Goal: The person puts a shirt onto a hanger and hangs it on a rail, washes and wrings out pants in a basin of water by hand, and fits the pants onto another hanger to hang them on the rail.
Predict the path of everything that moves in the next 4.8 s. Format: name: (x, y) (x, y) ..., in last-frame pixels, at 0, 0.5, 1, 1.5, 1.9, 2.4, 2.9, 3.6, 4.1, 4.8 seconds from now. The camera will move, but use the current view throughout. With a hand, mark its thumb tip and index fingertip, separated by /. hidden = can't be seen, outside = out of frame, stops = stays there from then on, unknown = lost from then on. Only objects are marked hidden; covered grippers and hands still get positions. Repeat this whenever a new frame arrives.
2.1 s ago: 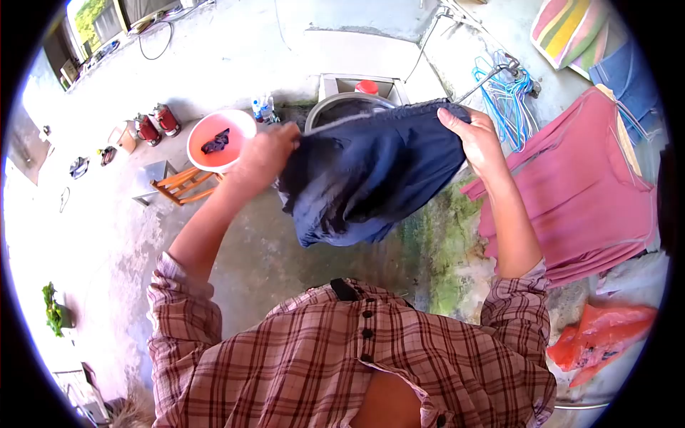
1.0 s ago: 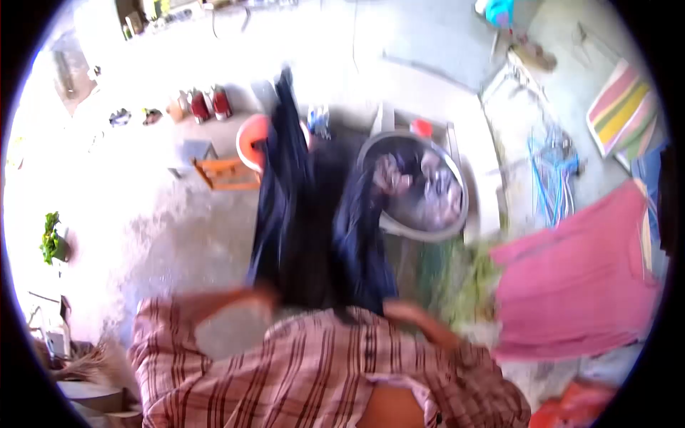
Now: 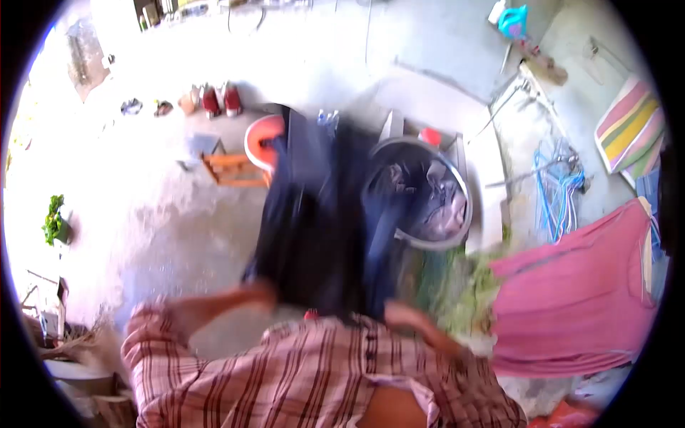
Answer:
dark navy shirt: (323, 219) (361, 209) (342, 294) (384, 276) (416, 261) (376, 276) (369, 284) (376, 242) (353, 202) (329, 243)
blue wire hanger: hidden hidden hidden hidden hidden hidden (545, 192) (526, 240) (436, 249) (378, 216)
left hand: (271, 286)/(273, 284) (288, 119)/(301, 113) (274, 298)/(279, 293) (343, 253)/(337, 241) (369, 264)/(359, 264) (363, 246)/(372, 253) (353, 254)/(369, 260) (369, 212)/(367, 209) (363, 182)/(361, 171) (352, 210)/(340, 195)
right hand: (385, 306)/(394, 295) (461, 196)/(476, 195) (401, 329)/(405, 322) (436, 269)/(438, 266) (459, 251)/(461, 245) (539, 213)/(544, 210) (550, 195)/(551, 199) (531, 254)/(528, 254) (454, 251)/(451, 248) (382, 206)/(380, 205)

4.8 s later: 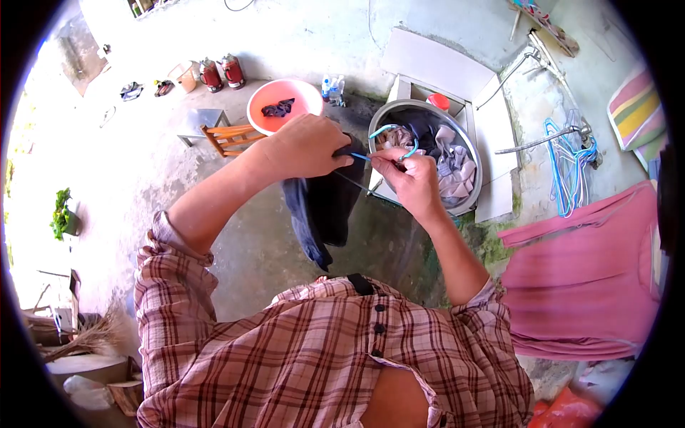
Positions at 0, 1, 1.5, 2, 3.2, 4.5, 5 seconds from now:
dark navy shirt: (321, 203) (329, 187) (358, 172) (363, 160) (358, 178) (351, 115) (341, 133)
blue wire hanger: (375, 171) (374, 181) (349, 144) (348, 116) (295, 123) (320, 43) (290, 65)
left hand: (346, 165)/(332, 150) (325, 147)/(323, 136) (313, 139)/(308, 125) (319, 108)/(310, 101) (275, 112)/(274, 112) (297, 24)/(287, 30) (267, 49)/(261, 52)
right hand: (378, 160)/(376, 160) (380, 185)/(376, 179) (450, 131)/(460, 131) (452, 151)/(464, 154) (450, 141)/(451, 141) (400, 204)/(403, 206) (464, 223)/(466, 224)

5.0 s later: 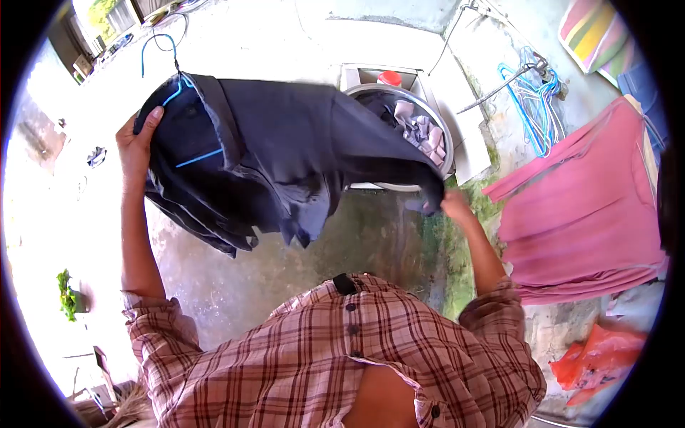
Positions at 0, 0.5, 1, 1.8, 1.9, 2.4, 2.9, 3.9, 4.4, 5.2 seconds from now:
dark navy shirt: (262, 155) (273, 146) (265, 138) (306, 177) (316, 169) (376, 181) (419, 138) (469, 168) (485, 177) (591, 216)
blue wire hanger: (187, 112) (193, 100) (187, 97) (316, 128) (324, 125) (402, 85) (499, 89) (551, 117) (566, 134) hidden
left hand: (158, 108)/(159, 110) (166, 99)/(167, 100) (159, 98)/(159, 101) (267, 121)/(257, 117) (277, 120)/(269, 113) (350, 163)/(350, 152) (285, 160)/(287, 138) (260, 182)/(261, 180) (286, 184)/(283, 181) (284, 247)/(284, 249)
right hand: (434, 200)/(437, 200) (458, 191)/(462, 199) (436, 220)/(441, 214) (369, 142)/(368, 121) (364, 146)/(366, 138) (423, 120)/(433, 134) (525, 104)/(532, 118) (583, 134)/(581, 139) (594, 157)/(592, 162) unknown

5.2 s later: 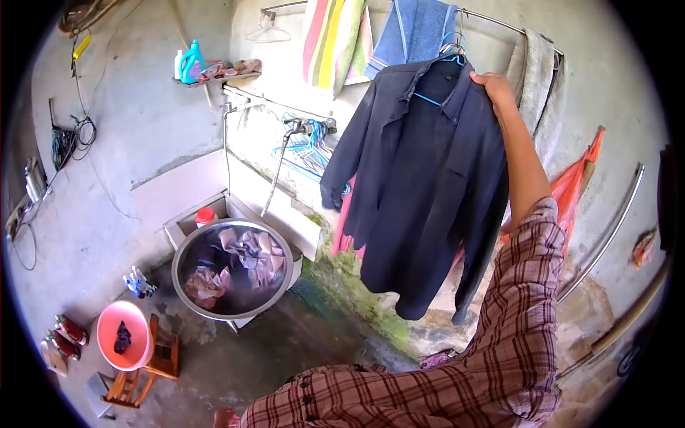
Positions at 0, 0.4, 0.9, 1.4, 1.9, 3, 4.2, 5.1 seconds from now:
dark navy shirt: (423, 182) (418, 181) (421, 215) stops
blue wire hanger: (442, 73) (440, 86) (441, 104) (441, 104) hidden hidden hidden hidden
dark pants: (223, 257) (223, 257) (223, 257) (223, 257) (223, 257) (219, 265) (226, 238) (223, 283)
left hand: (234, 407)/(236, 409) (237, 407)/(239, 409) (243, 417)/(245, 417) outside (241, 384)/(244, 385) (236, 349)/(239, 351) (229, 261)/(224, 261) (223, 298)/(214, 300)
right hand: (471, 73)/(475, 82) (469, 88)/(472, 94) (346, 236)/(346, 234) (296, 331)/(293, 323) (259, 282)/(256, 264) (234, 277)/(231, 266) (219, 212)/(216, 212) (249, 284)/(250, 283)

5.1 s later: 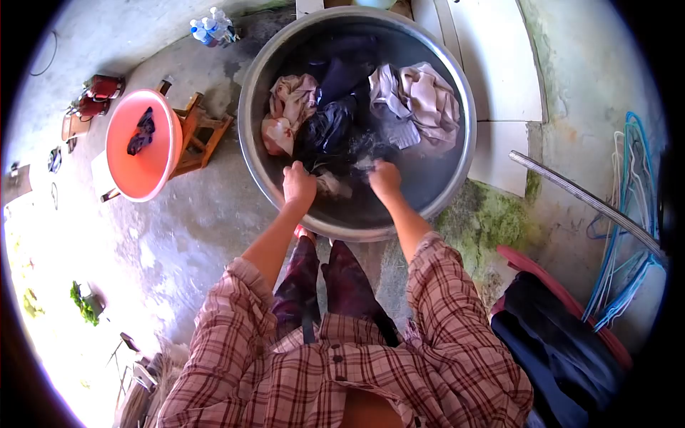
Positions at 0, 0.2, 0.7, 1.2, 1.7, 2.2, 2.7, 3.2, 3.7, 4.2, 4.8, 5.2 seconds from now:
dark pants: (334, 139) (341, 148) (340, 150) (324, 166) (330, 177) (331, 177) (339, 171) (411, 152) (418, 147) (362, 152) (360, 162) (386, 162)
left hand: (314, 177)/(299, 168) (305, 170)/(297, 159) (271, 156)/(265, 148) (250, 159)/(249, 150) (285, 150)/(296, 151) (286, 170)/(286, 166) (310, 184)/(314, 155) (183, 124)/(209, 77) (274, 87)/(271, 74) (320, 168)/(328, 152) (323, 168)/(318, 159) (309, 146)/(305, 145)
right hand: (373, 169)/(375, 165) (389, 153)/(394, 149) (405, 119)/(409, 111) (388, 169)/(400, 163) (359, 167)/(340, 158) (333, 229)/(316, 212) (360, 194)/(366, 177) (564, 157)/(570, 138) (588, 176)/(588, 147) (375, 177)/(391, 153) (407, 171)/(408, 172) (468, 176)/(470, 172)

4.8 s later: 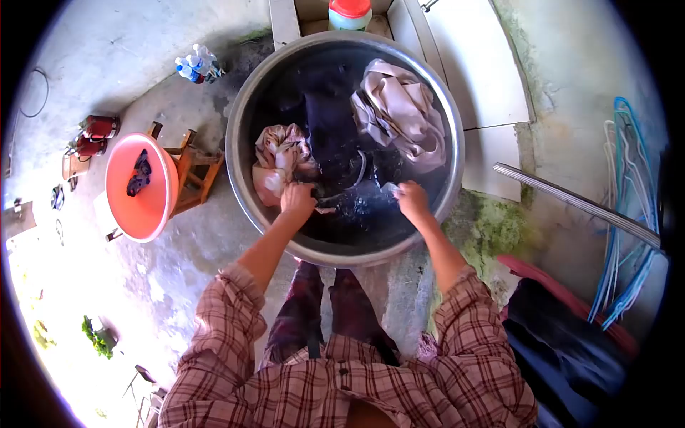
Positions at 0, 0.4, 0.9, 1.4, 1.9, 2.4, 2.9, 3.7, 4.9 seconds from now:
dark pants: (351, 187) (370, 193) hidden (350, 207) (549, 133) (343, 180) (329, 183) (360, 240) (362, 213)
left hand: (315, 197)/(310, 189) (294, 183)/(291, 182) unknown
right hand: (398, 190)/(399, 190) (451, 194)/(453, 189) unknown

